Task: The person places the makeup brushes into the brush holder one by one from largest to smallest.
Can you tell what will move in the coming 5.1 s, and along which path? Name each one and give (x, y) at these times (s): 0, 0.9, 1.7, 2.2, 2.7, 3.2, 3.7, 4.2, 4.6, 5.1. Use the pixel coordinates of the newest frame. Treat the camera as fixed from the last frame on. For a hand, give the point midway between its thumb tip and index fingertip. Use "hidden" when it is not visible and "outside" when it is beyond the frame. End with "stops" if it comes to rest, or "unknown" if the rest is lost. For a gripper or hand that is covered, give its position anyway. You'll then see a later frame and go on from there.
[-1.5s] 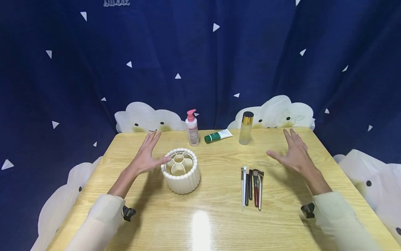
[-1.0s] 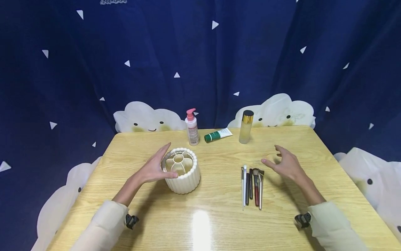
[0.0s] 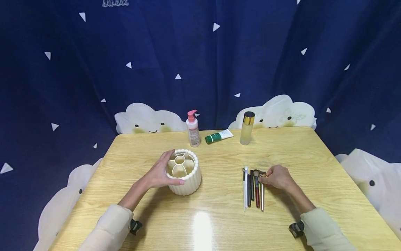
silver-handled flat makeup brush: (263, 191) (264, 188) (251, 164) (232, 150) (212, 139) (195, 133) (185, 142) (183, 148) (182, 150) (182, 151)
right hand: (264, 181) (265, 179) (252, 154) (234, 141) (218, 132) (202, 128) (190, 136) (187, 144) (186, 150) (186, 152)

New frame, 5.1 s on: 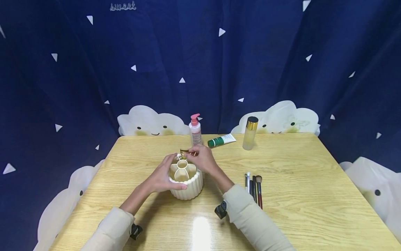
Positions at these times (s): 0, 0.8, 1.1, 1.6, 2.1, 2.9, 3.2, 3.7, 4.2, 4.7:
red-handled round makeup brush: (260, 193) (260, 193) (260, 193) (260, 193) (261, 196) (261, 196) (262, 191) (255, 179) (240, 163) (222, 153)
right hand: (189, 155) (211, 153) (234, 158) (256, 171) (262, 184) (263, 191) (263, 185) (256, 172) (243, 157) (226, 148)

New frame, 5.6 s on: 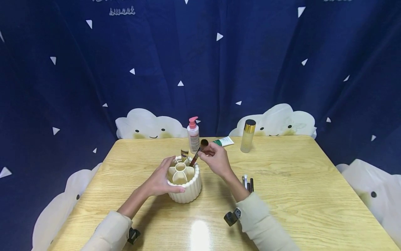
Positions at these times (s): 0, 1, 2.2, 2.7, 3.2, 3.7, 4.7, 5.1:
red-handled round makeup brush: (197, 155) (192, 158) (188, 159) stops
slim black makeup brush: (252, 185) (252, 185) (252, 185) (252, 185) (252, 185) (255, 194) (259, 194) (255, 184)
right hand: (202, 153) (194, 162) (213, 166) (235, 170) (251, 177) (255, 184) (255, 185) (252, 175)

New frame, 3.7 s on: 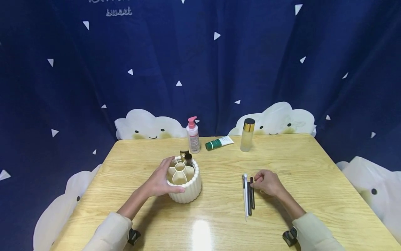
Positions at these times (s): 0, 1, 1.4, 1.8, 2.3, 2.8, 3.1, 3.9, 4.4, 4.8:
slim black makeup brush: (253, 193) (257, 193) (253, 183) (239, 173) (219, 162) (205, 158) (199, 159) (193, 169) stops
right hand: (255, 183) (255, 184) (251, 174) (240, 164) (222, 153) (210, 150) (205, 152) (197, 163) (196, 166) (201, 167)

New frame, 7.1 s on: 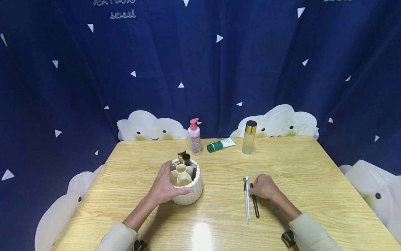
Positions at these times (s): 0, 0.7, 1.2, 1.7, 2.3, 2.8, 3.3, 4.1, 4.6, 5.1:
slim black makeup brush: (255, 201) (251, 193) (237, 182) (220, 169) (202, 165) (196, 169) (194, 171) (194, 173) hidden hidden
right hand: (254, 192) (250, 180) (240, 168) (227, 157) (214, 154) (205, 160) (200, 164) (197, 172) (221, 168) (244, 173)

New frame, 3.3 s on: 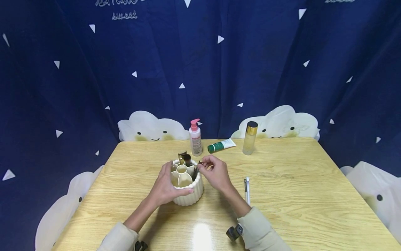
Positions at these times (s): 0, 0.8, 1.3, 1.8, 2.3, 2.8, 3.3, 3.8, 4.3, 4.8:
slim white makeup brush: (249, 192) (249, 192) (249, 192) (249, 192) (250, 198) (250, 199) (254, 199) (255, 199) (252, 189) (240, 176)
right hand: (201, 164) (198, 172) (222, 169) (245, 174) (251, 185) (252, 188) (254, 188) (253, 188) (249, 177) (238, 165)

